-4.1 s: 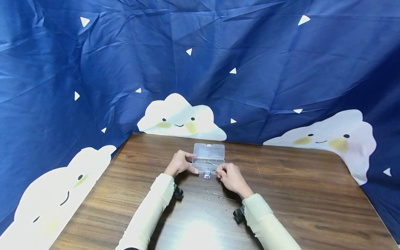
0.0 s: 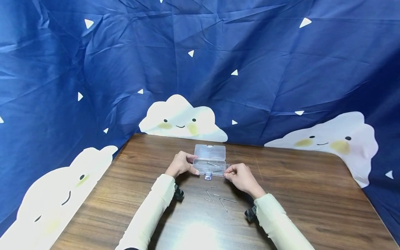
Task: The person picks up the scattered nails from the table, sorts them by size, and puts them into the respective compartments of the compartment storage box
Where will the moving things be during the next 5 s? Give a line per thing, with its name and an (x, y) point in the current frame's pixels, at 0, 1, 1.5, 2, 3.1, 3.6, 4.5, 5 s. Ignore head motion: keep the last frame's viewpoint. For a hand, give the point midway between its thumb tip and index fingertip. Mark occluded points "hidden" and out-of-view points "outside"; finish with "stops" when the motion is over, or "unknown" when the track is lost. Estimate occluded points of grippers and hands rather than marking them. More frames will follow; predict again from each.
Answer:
long silver nail: (230, 201) (230, 201) (229, 200) (228, 198) (219, 176) (218, 171) stops
right hand: (229, 175) (235, 194) (238, 200) (239, 196) (229, 176) (227, 170) (225, 167) (224, 167)

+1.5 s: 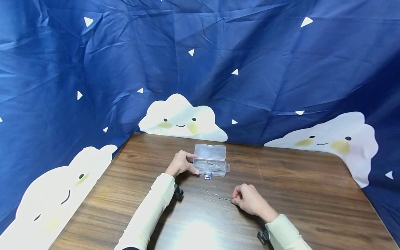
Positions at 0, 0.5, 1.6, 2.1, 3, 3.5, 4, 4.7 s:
long silver nail: (229, 200) (228, 198) (219, 175) (218, 171) (216, 168) (215, 170) (215, 171) hidden
right hand: (238, 200) (239, 196) (229, 175) (227, 169) (225, 166) (224, 166) (224, 169) (222, 180)

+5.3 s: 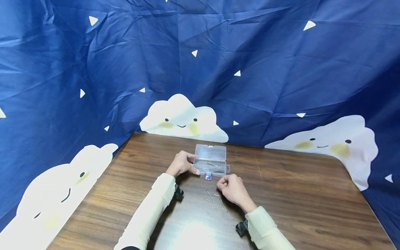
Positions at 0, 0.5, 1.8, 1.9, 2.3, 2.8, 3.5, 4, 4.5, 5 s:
long silver nail: (209, 195) (209, 195) (208, 197) (208, 197) (209, 195) (211, 187) (214, 180) (215, 173) (214, 167) (214, 165)
right hand: (222, 186) (221, 194) (221, 200) (220, 200) (219, 199) (219, 190) (223, 181) (225, 175) (225, 169) (225, 166)

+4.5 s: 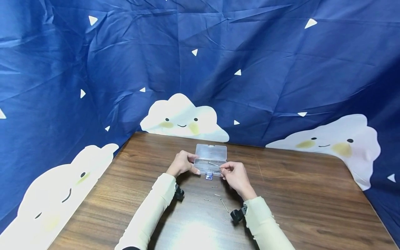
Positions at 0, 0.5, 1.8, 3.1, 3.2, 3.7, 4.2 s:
right hand: (225, 169) (225, 166) (222, 161) (227, 172) (226, 174) (226, 182) (226, 189)

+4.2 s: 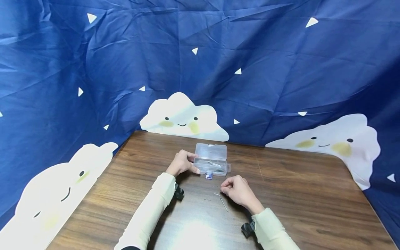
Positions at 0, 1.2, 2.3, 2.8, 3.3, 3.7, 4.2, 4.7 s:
long silver nail: (224, 204) (222, 201) (220, 198) (218, 187) (217, 182) (218, 175) (216, 172) (215, 170)
right hand: (226, 189) (225, 199) (229, 190) (228, 187) (228, 182) (228, 177) (226, 171) (226, 169)

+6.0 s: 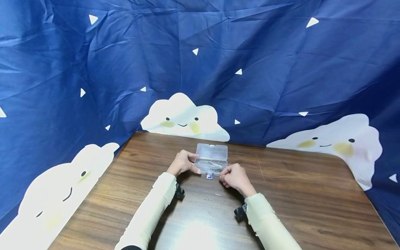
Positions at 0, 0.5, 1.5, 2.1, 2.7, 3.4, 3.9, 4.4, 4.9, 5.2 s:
short silver nail: (214, 187) (214, 187) (215, 180) (213, 174) (211, 169) (207, 165) (205, 163) (204, 164) hidden hidden
right hand: (225, 178) (221, 187) (223, 183) (221, 175) (218, 170) (215, 167) (212, 165) stops

